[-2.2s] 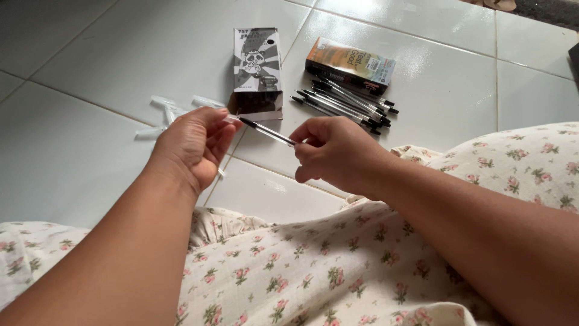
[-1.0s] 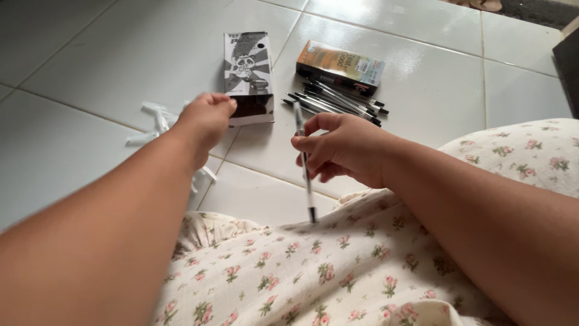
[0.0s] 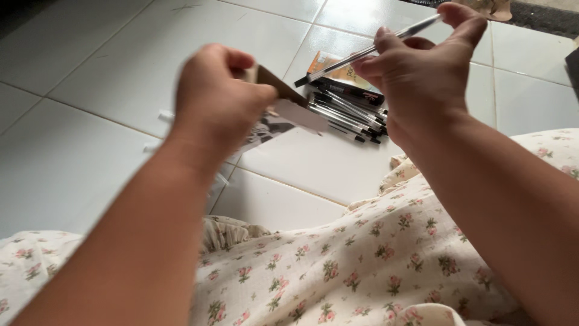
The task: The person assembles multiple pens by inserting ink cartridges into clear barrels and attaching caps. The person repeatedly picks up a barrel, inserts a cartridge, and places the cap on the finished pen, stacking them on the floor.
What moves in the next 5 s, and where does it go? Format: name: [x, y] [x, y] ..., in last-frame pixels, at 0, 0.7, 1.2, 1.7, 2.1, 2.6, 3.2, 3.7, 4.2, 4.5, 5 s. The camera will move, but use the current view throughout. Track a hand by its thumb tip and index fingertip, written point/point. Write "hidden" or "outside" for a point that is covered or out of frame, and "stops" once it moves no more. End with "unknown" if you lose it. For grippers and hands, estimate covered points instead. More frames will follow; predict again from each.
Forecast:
black-and-white panda pen box: [270, 113] [254, 115] [282, 115] [270, 121] [253, 80] [256, 70] stops
clear pen with black ends: hidden hidden hidden hidden hidden hidden hidden [351, 105] [311, 107] [294, 125] [306, 125]
translucent pen cap: hidden hidden hidden hidden hidden hidden hidden hidden [216, 130] [222, 125] [256, 133]
left hand: [268, 93]/[251, 63] [289, 111]/[277, 82] [257, 98]/[241, 65] [254, 141]/[247, 128] [238, 110]/[230, 88] [253, 121]/[257, 103] [229, 171]/[215, 154] [231, 158]/[216, 145] [218, 126]/[197, 129] [225, 120]/[208, 127] [248, 129]/[244, 131]
right hand: [379, 39]/[433, 15] [297, 138]/[299, 123] [309, 130]/[315, 109] [309, 148]/[304, 130] [314, 157]/[318, 138] [312, 169]/[314, 142] [361, 152]/[356, 123] [353, 140]/[359, 125] [335, 123]/[327, 111] [328, 135]/[318, 129] [338, 125]/[332, 123]

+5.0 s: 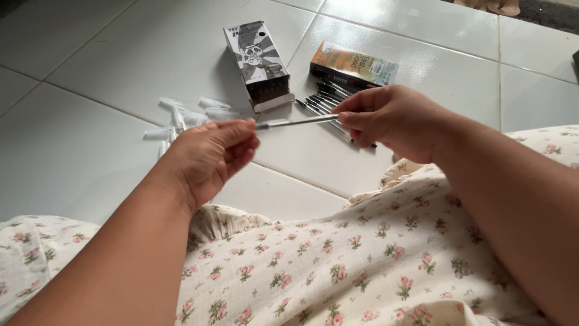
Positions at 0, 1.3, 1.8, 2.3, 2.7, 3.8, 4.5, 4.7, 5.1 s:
black-and-white panda pen box: [258, 64] [258, 64] [268, 51] [315, 63] [326, 86] [312, 93] [311, 88] [338, 63] [293, 42]
clear pen with black ends: [309, 120] [333, 142] [343, 122] [358, 42] [370, 82] hidden hidden hidden hidden
translucent pen cap: [259, 127] [348, 110] [325, 86] hidden hidden hidden hidden hidden hidden
left hand: [250, 123]/[246, 125] [263, 108]/[254, 95] [276, 75]/[255, 58] [286, 52]/[281, 45] [308, 72]/[305, 65] [275, 83]/[267, 65] [279, 36]/[266, 41] [283, 4]/[275, 12] [246, 24]/[241, 22]
right hand: [343, 121]/[336, 119] [328, 130]/[329, 131] [322, 121]/[318, 128] [378, 80]/[372, 59] [397, 74]/[389, 58] [353, 95]/[344, 60] [385, 23]/[335, 22] outside/[370, 5] [362, 90]/[351, 80]

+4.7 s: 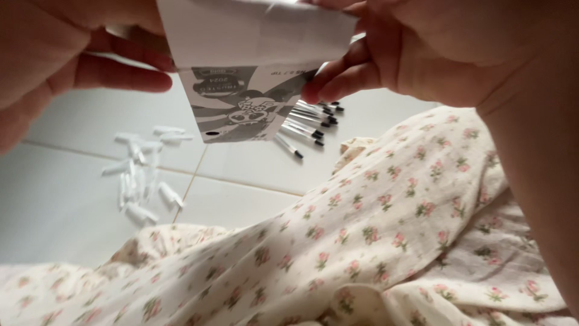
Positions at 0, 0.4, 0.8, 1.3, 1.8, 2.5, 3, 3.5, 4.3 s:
black-and-white panda pen box: [253, 77] [236, 46] [220, 56] [220, 57] [220, 57] [220, 57] [220, 57] [220, 57] [243, 44]
clear pen with black ends: [282, 141] [282, 141] [300, 132] [302, 141] [321, 75] [340, 82] [340, 98] [291, 84] [291, 19]
translucent pen cap: hidden hidden hidden hidden [260, 96] [311, 85] [321, 97] hidden hidden
left hand: [192, 20]/[193, 26] [188, 35]/[185, 33] [219, 98]/[210, 85] [204, 141]/[207, 132] [250, 99]/[254, 97] [306, 82]/[308, 84] [323, 97]/[321, 100] [313, 86]/[307, 101] [224, 42]/[224, 40]
right hand: outside/[284, 3] [320, 83]/[312, 72] [321, 144]/[328, 140] [327, 149]/[332, 156] [357, 61]/[351, 58] [360, 57]/[371, 64] [356, 72]/[366, 76] [308, 112]/[308, 100] [323, 17]/[326, 12]

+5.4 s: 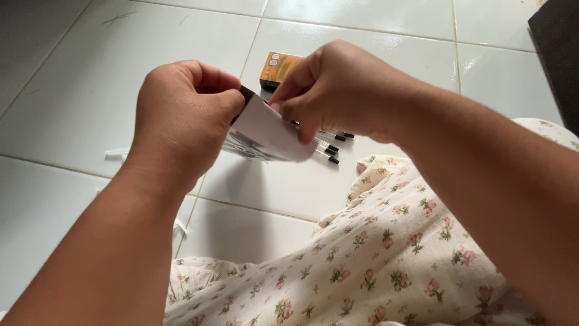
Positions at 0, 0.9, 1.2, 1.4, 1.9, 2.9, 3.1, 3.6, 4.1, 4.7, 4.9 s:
black-and-white panda pen box: [258, 131] [187, 75] [190, 73] [190, 73] [190, 73] [190, 73] [190, 73] [190, 73] [190, 73] [192, 69] [211, 72]
clear pen with black ends: [299, 141] [299, 141] [299, 141] [299, 141] [309, 152] [297, 146] [291, 141] [282, 167] [292, 182] [305, 137] [314, 116]
translucent pen cap: hidden hidden hidden hidden hidden [247, 155] [242, 141] [268, 148] [299, 137] [325, 99] [346, 90]
left hand: [239, 97]/[240, 90] [195, 129]/[188, 110] [178, 144]/[177, 124] [151, 168]/[145, 153] [149, 180]/[153, 170] [237, 149]/[234, 144] [234, 138]/[236, 137] [266, 133]/[261, 132] [282, 120]/[264, 130] [195, 91]/[196, 101] [187, 52]/[185, 58]
right hand: [282, 118]/[276, 109] [308, 154]/[306, 156] [315, 160]/[310, 152] [315, 161]/[310, 146] [321, 166]/[330, 161] [303, 153]/[304, 152] [301, 146]/[302, 148] [279, 173]/[282, 179] [289, 171]/[291, 146] [308, 126]/[329, 88] [324, 111]/[351, 84]

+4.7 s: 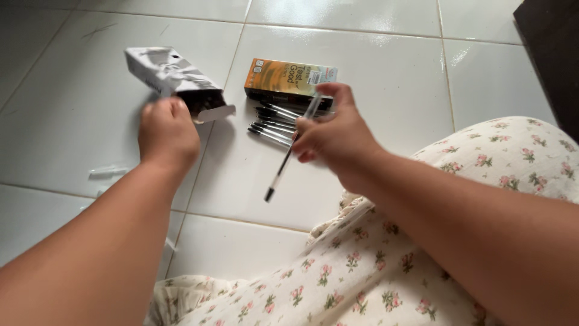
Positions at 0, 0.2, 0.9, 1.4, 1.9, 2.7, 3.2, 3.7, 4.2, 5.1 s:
black-and-white panda pen box: [176, 81] [195, 86] [258, 141] [258, 139] [194, 101] [175, 87] stops
clear pen with black ends: [293, 147] [302, 125] [326, 65] hidden hidden hidden hidden hidden hidden hidden
clear pen with black ends: hidden [287, 142] [287, 142] [287, 142] [287, 142] [287, 142] [287, 142] [294, 157] [297, 150] [256, 155]
translucent pen cap: [314, 105] [335, 95] [373, 28] hidden hidden hidden hidden hidden hidden hidden
translucent pen cap: hidden hidden hidden hidden hidden hidden hidden hidden [169, 198] [189, 140]
left hand: [182, 103]/[185, 112] [170, 65]/[170, 71] [273, 124]/[242, 91] [268, 125]/[242, 92] [184, 82]/[147, 45] [182, 141]/[166, 119] [172, 189]/[156, 183] [176, 192]/[166, 181] [159, 197]/[151, 182] [179, 130]/[176, 134]
right hand: [298, 133]/[317, 93] [313, 118]/[339, 88] [339, 47]/[383, 18] [272, 108]/[278, 112] [314, 85]/[314, 79] [290, 142]/[291, 142] [309, 157]/[304, 143] [323, 182]/[312, 154] [304, 183]/[311, 162] [275, 173]/[272, 168]

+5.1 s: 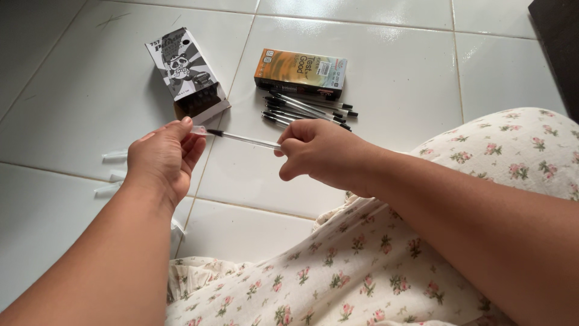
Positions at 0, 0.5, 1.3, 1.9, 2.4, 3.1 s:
black-and-white panda pen box: [186, 75] [186, 75] [186, 75] [193, 66] [243, 112] [248, 110]
clear pen with black ends: [261, 143] [265, 155] [295, 181] [292, 140] [361, 69] hidden
translucent pen cap: [198, 130] [230, 136] [290, 139] [311, 100] [405, 64] hidden
left hand: [189, 120]/[186, 124] [204, 116]/[222, 127] [218, 116]/[207, 119] [188, 70]/[177, 69] [265, 103]/[254, 78] [296, 104]/[269, 69]
right hand: [280, 163]/[278, 158] [267, 163]/[277, 170] [283, 173]/[290, 124] [296, 142]/[318, 86] [364, 72]/[415, 56] [290, 98]/[286, 99]

